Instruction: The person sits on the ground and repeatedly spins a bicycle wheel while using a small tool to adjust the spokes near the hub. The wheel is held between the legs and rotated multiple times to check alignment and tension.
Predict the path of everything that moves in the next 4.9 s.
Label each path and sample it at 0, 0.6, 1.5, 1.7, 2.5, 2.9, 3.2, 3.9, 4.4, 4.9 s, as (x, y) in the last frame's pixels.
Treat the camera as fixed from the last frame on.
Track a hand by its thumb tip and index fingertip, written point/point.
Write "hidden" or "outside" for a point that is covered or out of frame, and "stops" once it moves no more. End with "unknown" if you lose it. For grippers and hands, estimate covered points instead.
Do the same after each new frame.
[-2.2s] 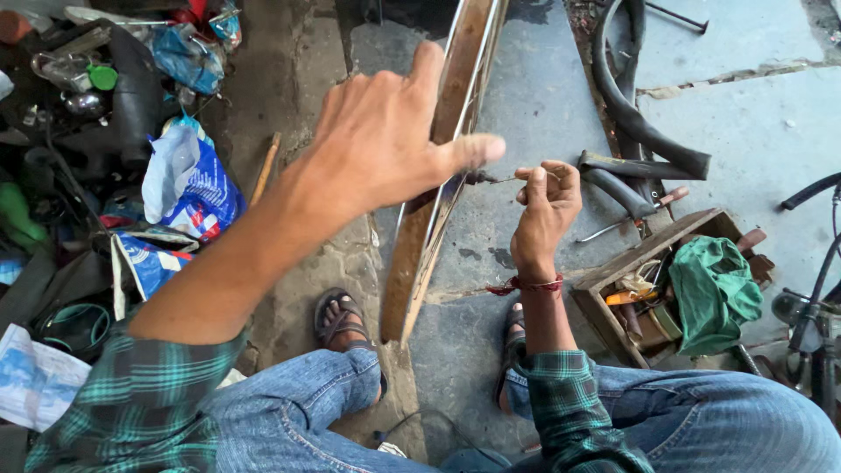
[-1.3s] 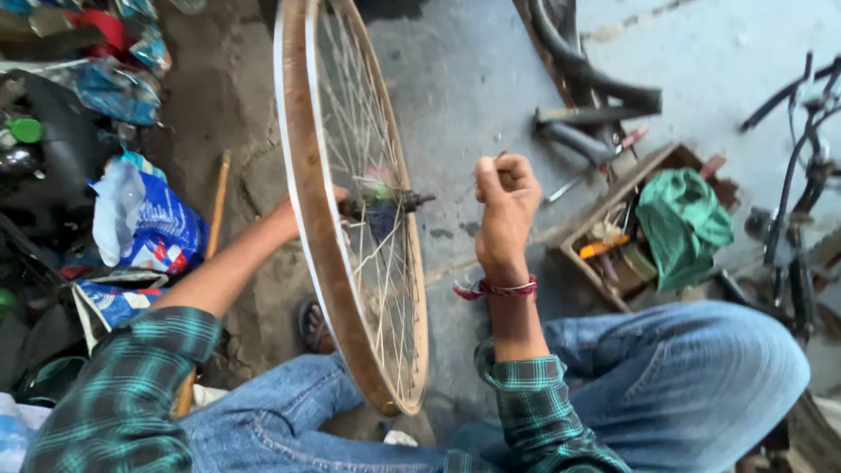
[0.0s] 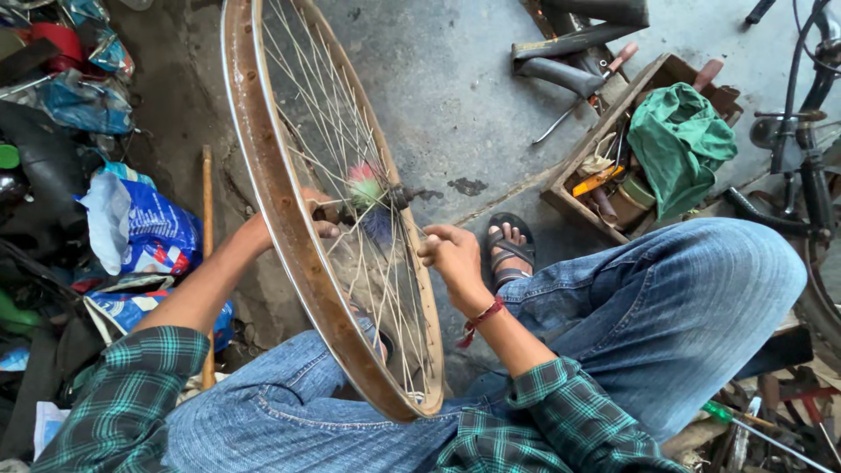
thin metal wire tool: (420, 233) (425, 205) (414, 207) (433, 226) (418, 226) (430, 227) (424, 226) (418, 222) (415, 221) (411, 222)
right hand: (433, 239)/(423, 232) (433, 219)/(434, 209) (426, 220)/(422, 213) (435, 224)/(434, 219) (423, 233)/(422, 227) (433, 238)/(432, 236) (427, 231)/(427, 232) (425, 227)/(424, 226) (422, 235)/(421, 227) (418, 232)/(416, 223)

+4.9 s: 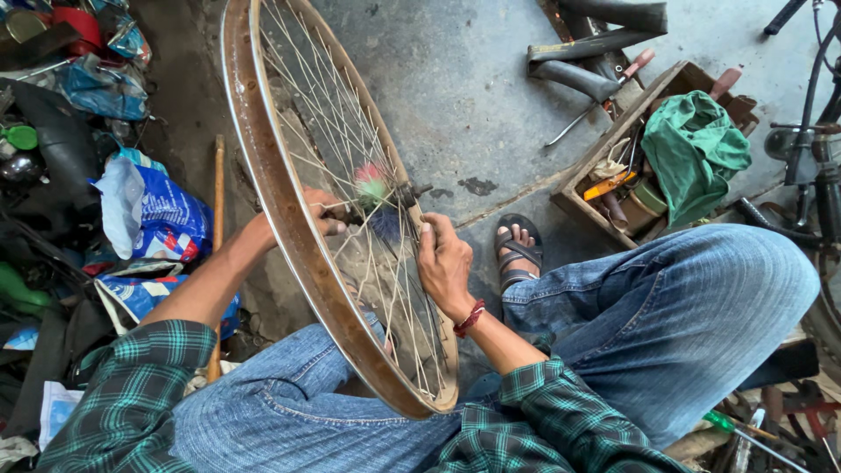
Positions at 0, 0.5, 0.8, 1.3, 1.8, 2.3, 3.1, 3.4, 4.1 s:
rusty spoked bicycle wheel: (355, 204) (352, 205) (353, 203) (369, 208) (368, 201) (372, 201) (367, 199) (363, 197) (363, 210)
left hand: (340, 229)/(340, 219) (326, 229)/(335, 222) (331, 229)/(337, 209) (342, 231)/(345, 214) (344, 227)/(343, 206) (348, 217)/(346, 203) (352, 224)/(347, 211) (344, 231)/(343, 212) (350, 243)/(343, 231)

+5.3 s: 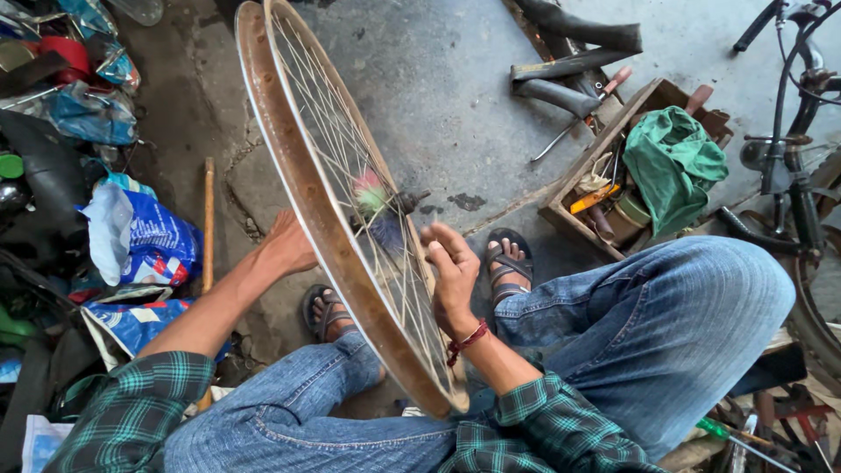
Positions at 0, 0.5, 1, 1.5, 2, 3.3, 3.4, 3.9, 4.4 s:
rusty spoked bicycle wheel: (360, 213) (359, 216) (365, 222) (362, 222) (369, 221) (371, 220) (369, 220) (376, 222) (369, 217)
thin metal wire tool: (423, 231) (445, 216) (437, 210) (419, 208) (431, 206) (424, 203) (424, 203) (438, 202) (423, 212)
right hand: (432, 246)/(434, 224) (445, 225)/(444, 214) (438, 210)/(440, 206) (430, 207)/(427, 203) (434, 197)/(433, 198) (427, 202)/(430, 202) (427, 201)/(429, 201) (439, 196)/(441, 194) (432, 215)/(429, 212)

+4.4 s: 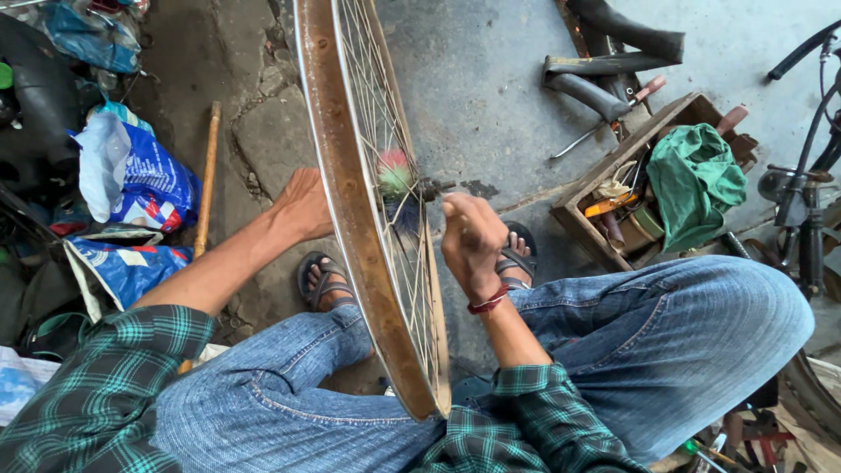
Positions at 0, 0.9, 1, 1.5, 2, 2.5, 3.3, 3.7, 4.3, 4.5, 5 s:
rusty spoked bicycle wheel: (381, 194) (375, 194) (370, 193) (366, 197) (385, 198) (399, 205) (394, 186) (379, 184) (386, 195) (391, 198) (385, 196)
thin metal wire tool: (445, 198) (475, 180) (463, 176) (449, 187) (448, 188) (443, 190) (455, 184) (443, 188) (463, 182) (467, 185) (450, 187)
left hand: (352, 204)/(342, 198) (347, 199)/(348, 191) (336, 185)/(341, 186) (341, 184)/(322, 189) (355, 202)/(343, 200) (348, 208)/(350, 205) (358, 219)/(350, 207) (349, 210)/(337, 206) (348, 209)/(348, 200) (354, 205)/(346, 199) (355, 207)/(345, 200)
right hand: (454, 202)/(452, 199) (479, 176)/(480, 175) (468, 181)/(469, 178) (451, 188)/(452, 184) (451, 185)/(452, 186) (454, 182)/(453, 184) (465, 187)/(462, 178) (456, 192)/(448, 182) (468, 188)/(467, 184) (477, 182)/(476, 181) (457, 187)/(457, 186)

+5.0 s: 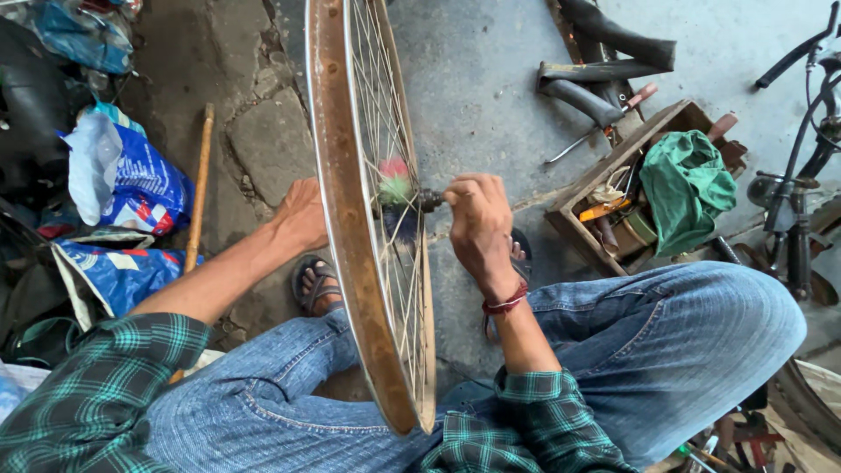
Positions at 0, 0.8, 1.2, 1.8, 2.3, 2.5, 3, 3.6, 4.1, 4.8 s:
rusty spoked bicycle wheel: (381, 202) (391, 204) (390, 208) (396, 207) (411, 206) (418, 207) (418, 210) (419, 205) (404, 205) (407, 205)
thin metal wire tool: (447, 194) (453, 196) (448, 199) (450, 196) (448, 185) (447, 187) hidden hidden (463, 201) (465, 195)
left hand: (351, 213)/(342, 206) (356, 214)/(351, 207) (353, 219)/(354, 213) (355, 219)/(352, 213) (355, 224)/(353, 217) (352, 224)/(351, 218) (354, 223)/(350, 218) (355, 223)/(350, 217) (367, 226)/(355, 217) (372, 225)/(359, 220)
right hand: (453, 195)/(453, 194) (469, 193)/(467, 191) (457, 198)/(455, 195) (461, 187)/(459, 187) (453, 166)/(457, 168) (451, 170)/(453, 173) (456, 176)/(460, 179) (479, 162)/(475, 160) (473, 211)/(471, 208) (474, 209)/(472, 202)

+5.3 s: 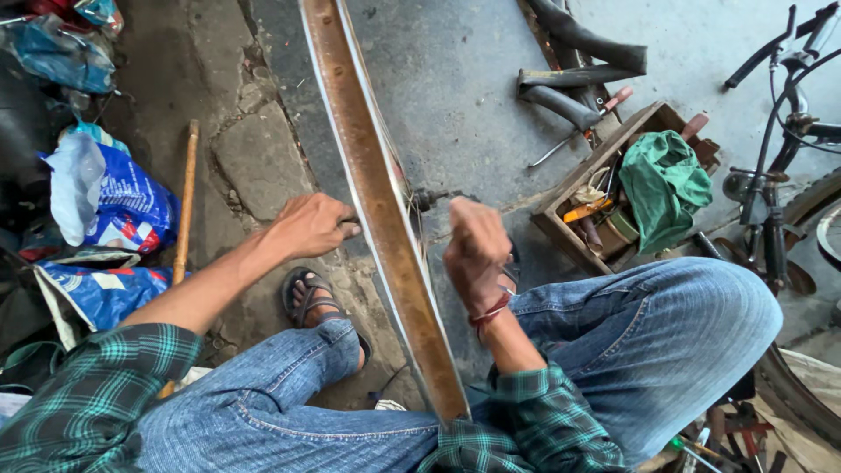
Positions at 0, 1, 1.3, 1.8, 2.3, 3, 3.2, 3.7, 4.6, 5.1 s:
rusty spoked bicycle wheel: (388, 208) (383, 206) (384, 210) (392, 210) (394, 212) (397, 210) (394, 209) (388, 211) (395, 207) (371, 188)
thin metal wire tool: (449, 198) (453, 200) (451, 197) (441, 202) (452, 198) (455, 197) (454, 199) (440, 206) (463, 194) (426, 202)
left hand: (358, 230)/(345, 225) (355, 227)/(347, 222) (350, 226)/(345, 220) (360, 229)/(348, 223) (361, 230)/(349, 224) (362, 229)/(350, 223) (360, 227)/(345, 223) (359, 229)/(346, 223) (441, 200)/(403, 56) (346, 143)/(339, 49)
right hand: (463, 215)/(456, 209) (465, 215)/(456, 207) (467, 213)/(461, 196) (457, 214)/(449, 203) (471, 209)/(462, 197) (465, 205)/(461, 200) (467, 206)/(464, 201) (446, 212)/(446, 210) (472, 190)/(472, 210) (451, 191)/(433, 198)

